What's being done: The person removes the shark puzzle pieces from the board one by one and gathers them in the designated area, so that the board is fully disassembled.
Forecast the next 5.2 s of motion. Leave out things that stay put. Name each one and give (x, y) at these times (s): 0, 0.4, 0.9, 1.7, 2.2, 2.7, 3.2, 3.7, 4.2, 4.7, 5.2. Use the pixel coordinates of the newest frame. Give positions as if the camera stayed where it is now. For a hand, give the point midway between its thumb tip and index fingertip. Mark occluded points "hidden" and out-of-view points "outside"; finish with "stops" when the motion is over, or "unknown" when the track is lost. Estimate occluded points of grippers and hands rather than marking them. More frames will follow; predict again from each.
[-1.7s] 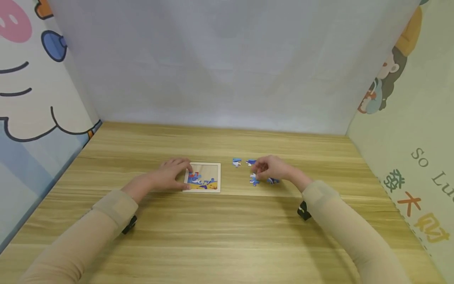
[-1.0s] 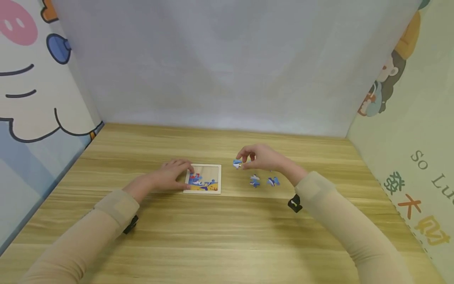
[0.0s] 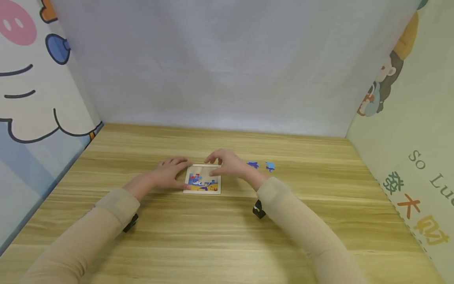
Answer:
blue and red puzzle piece: (194, 178) (194, 178) (194, 178) (195, 176) (198, 173) (211, 171) (227, 177) (235, 181) stops
right hand: (206, 167) (200, 172) (198, 175) (198, 173) (202, 169) (213, 167) (229, 172) (237, 176) (237, 173) (230, 171) (221, 174)

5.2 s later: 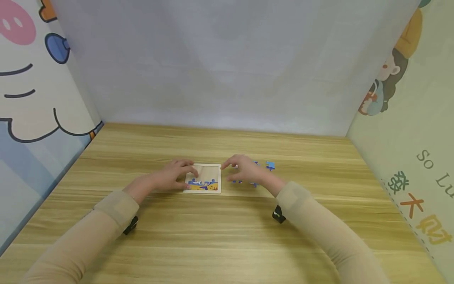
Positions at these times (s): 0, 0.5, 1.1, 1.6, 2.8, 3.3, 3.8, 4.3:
yellow-orange corner puzzle piece: (214, 186) (214, 186) (212, 186) (213, 186) (218, 182) (238, 177) (264, 178) (278, 190)
right hand: (221, 173) (212, 181) (212, 182) (212, 181) (218, 175) (236, 170) (260, 171) (273, 182)

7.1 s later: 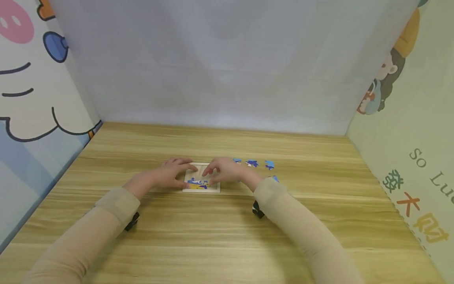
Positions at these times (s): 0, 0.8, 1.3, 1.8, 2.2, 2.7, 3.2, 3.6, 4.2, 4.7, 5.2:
yellow puzzle piece with dark blue fin: (202, 185) (201, 186) (202, 185) (209, 181) (223, 180) (243, 185) (255, 194) stops
right hand: (205, 177) (202, 181) (202, 178) (210, 174) (222, 174) (242, 179) (253, 188) (254, 191) (254, 189) (250, 181) (231, 171)

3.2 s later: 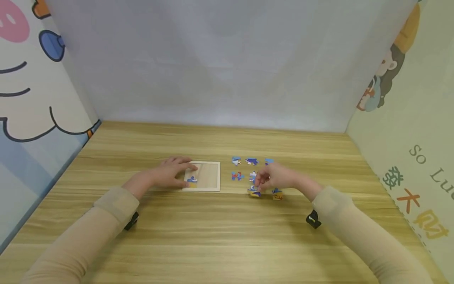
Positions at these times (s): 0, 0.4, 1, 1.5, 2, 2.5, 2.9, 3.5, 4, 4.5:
right hand: (253, 186) (253, 189) (253, 187) (249, 179) (231, 169) (211, 168) (201, 170) (195, 175) stops

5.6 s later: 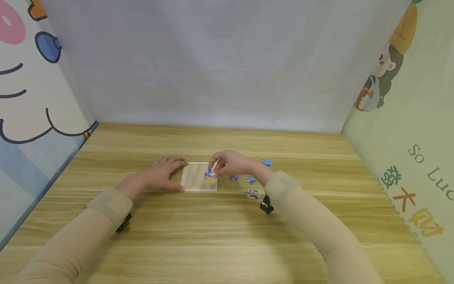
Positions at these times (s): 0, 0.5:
blue, white and yellow corner puzzle piece: (209, 177) (227, 185)
right hand: (210, 171) (225, 178)

